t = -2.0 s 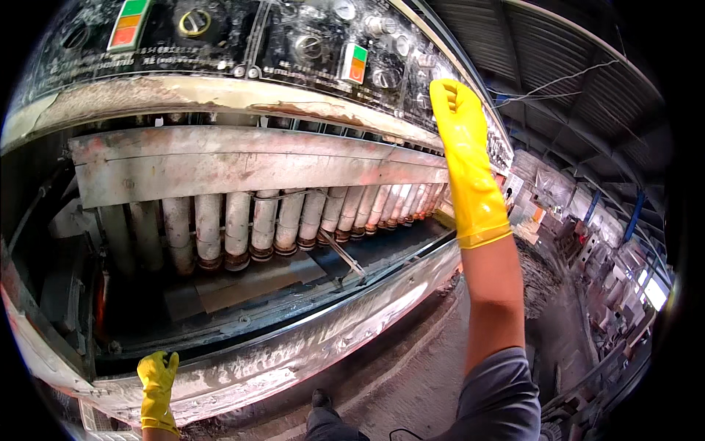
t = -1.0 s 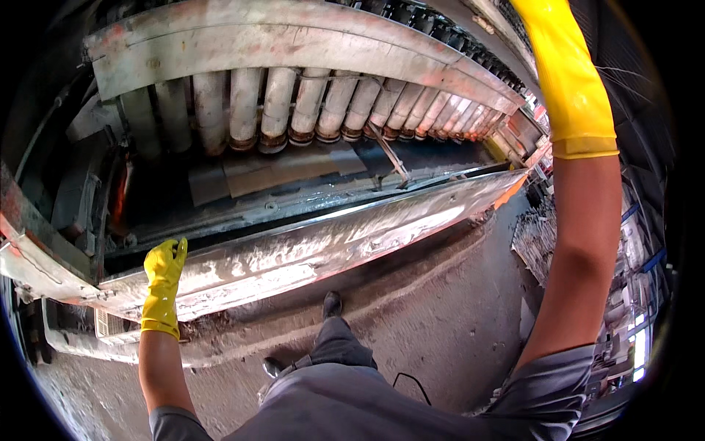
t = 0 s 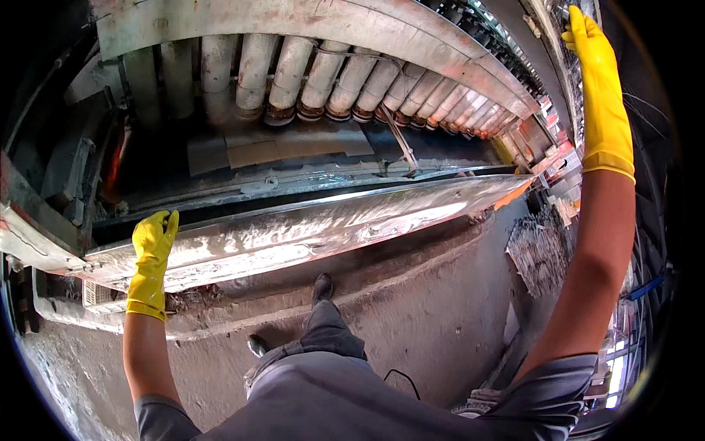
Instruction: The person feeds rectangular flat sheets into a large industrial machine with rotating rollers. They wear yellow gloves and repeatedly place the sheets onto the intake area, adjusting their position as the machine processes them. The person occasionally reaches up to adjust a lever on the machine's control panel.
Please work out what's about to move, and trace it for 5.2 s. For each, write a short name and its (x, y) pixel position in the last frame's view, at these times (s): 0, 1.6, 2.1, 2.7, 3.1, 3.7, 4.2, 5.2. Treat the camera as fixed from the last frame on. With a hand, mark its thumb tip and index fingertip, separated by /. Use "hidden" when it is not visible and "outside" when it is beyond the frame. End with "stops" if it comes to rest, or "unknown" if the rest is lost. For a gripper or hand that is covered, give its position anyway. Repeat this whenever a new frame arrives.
left hand: (178, 213)/(170, 222) (184, 211)/(176, 218) (176, 214)/(165, 206) unknown
right hand: (581, 15)/(576, 22) (575, 15)/(568, 18) (547, 52)/(564, 41) (309, 154)/(322, 131) (286, 261)/(292, 251) (315, 369)/(315, 371) (305, 356)/(308, 356) (325, 350)/(328, 352)

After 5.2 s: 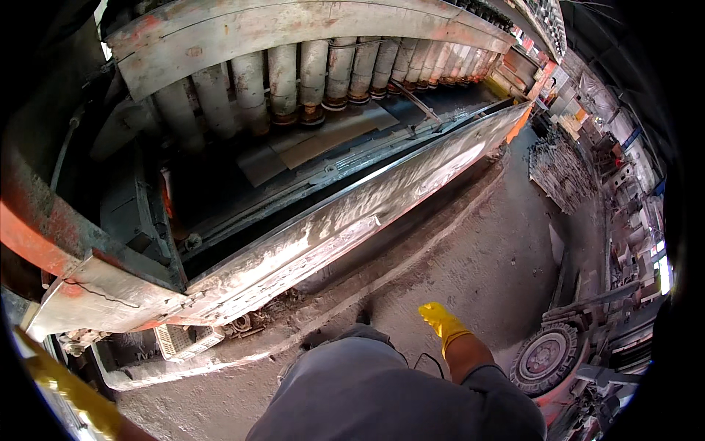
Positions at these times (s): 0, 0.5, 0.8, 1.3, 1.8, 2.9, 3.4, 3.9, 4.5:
left hand: (70, 323)/(55, 322) (261, 220)/(244, 218) (322, 188)/(307, 197) (317, 189)/(302, 197) (322, 182)/(300, 186) (317, 183)/(296, 188) (320, 183)/(298, 187) (330, 182)/(310, 188) (260, 174)/(233, 173)
right hand: (417, 308)/(418, 310) (448, 218)/(446, 216) (477, 145)/(474, 138) (539, 15)/(540, 3) outside outside outside (526, 26)/(519, 14) (424, 133)/(422, 131)

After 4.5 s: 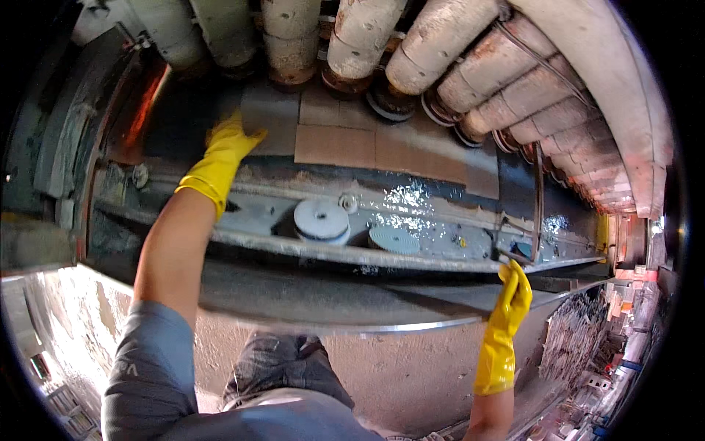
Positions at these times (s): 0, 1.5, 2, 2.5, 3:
left hand: (264, 133)/(236, 107) (276, 148)/(268, 120) unknown
right hand: (505, 274)/(506, 264) (488, 269)/(494, 260) unknown

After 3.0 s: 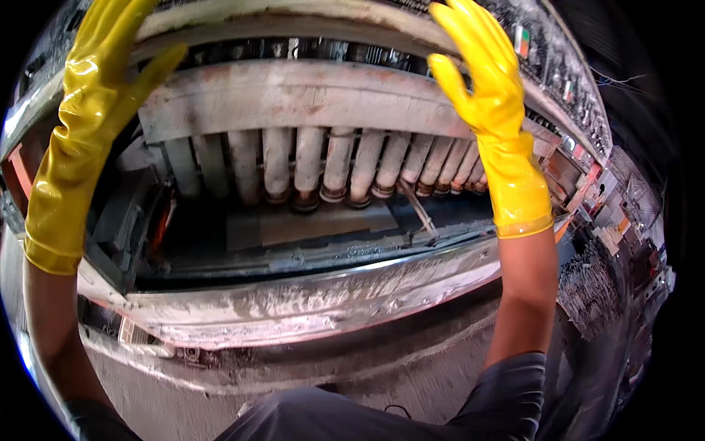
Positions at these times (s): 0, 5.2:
right hand: (432, 42)/outside (213, 254)/(224, 252)

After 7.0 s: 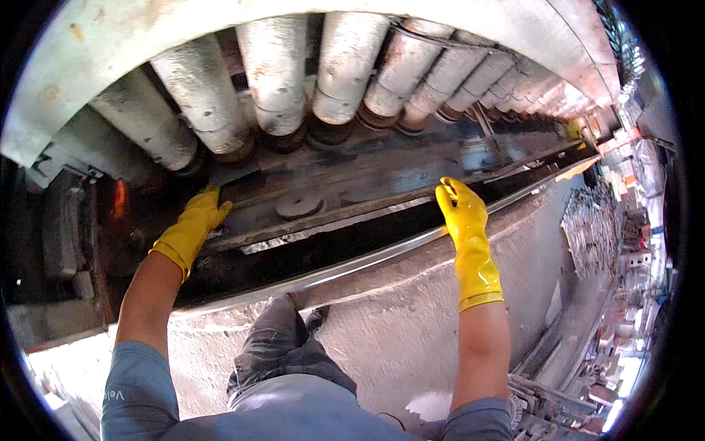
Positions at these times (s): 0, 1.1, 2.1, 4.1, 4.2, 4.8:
grey rectangular tile: (226, 182) (240, 182) (244, 197) (235, 205) (233, 204) hidden
left hand: (229, 204)/(216, 189) (241, 206)/(230, 186) (251, 233)/(239, 212) (244, 218)/(234, 201) (243, 212)/(233, 196) (239, 227)/(226, 198)
right hand: (439, 188)/(446, 180) (448, 228)/(455, 220) (459, 257)/(466, 247) (454, 237)/(460, 230) (451, 231)/(457, 224) (438, 205)/(446, 201)

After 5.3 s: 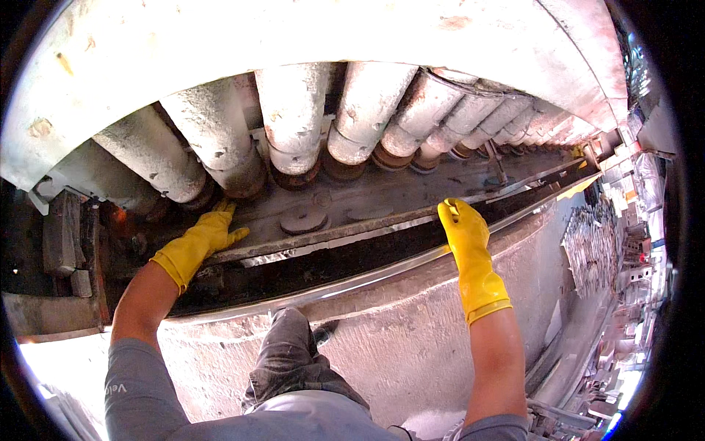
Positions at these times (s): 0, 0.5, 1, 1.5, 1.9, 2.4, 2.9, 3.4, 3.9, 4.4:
grey rectangular tile: hidden (240, 202) (252, 206) (248, 209) (250, 212) (248, 209) (249, 209) (251, 217) stops
left hand: (245, 234)/(233, 199) (252, 219)/(233, 193) (257, 223)/(243, 203) (253, 232)/(240, 209) (257, 245)/(245, 221) (256, 247)/(244, 222) (257, 248)/(245, 223) (258, 248)/(247, 224) (259, 244)/(247, 219) (257, 234)/(245, 212)
right hand: (443, 205)/(451, 202) (450, 230)/(458, 224) (453, 253)/(462, 243) (455, 264)/(464, 254) (459, 278)/(469, 267) (461, 279)/(471, 268) (462, 280)/(471, 269) (462, 277)/(471, 266) (461, 273)/(470, 262) (458, 263)/(468, 253)

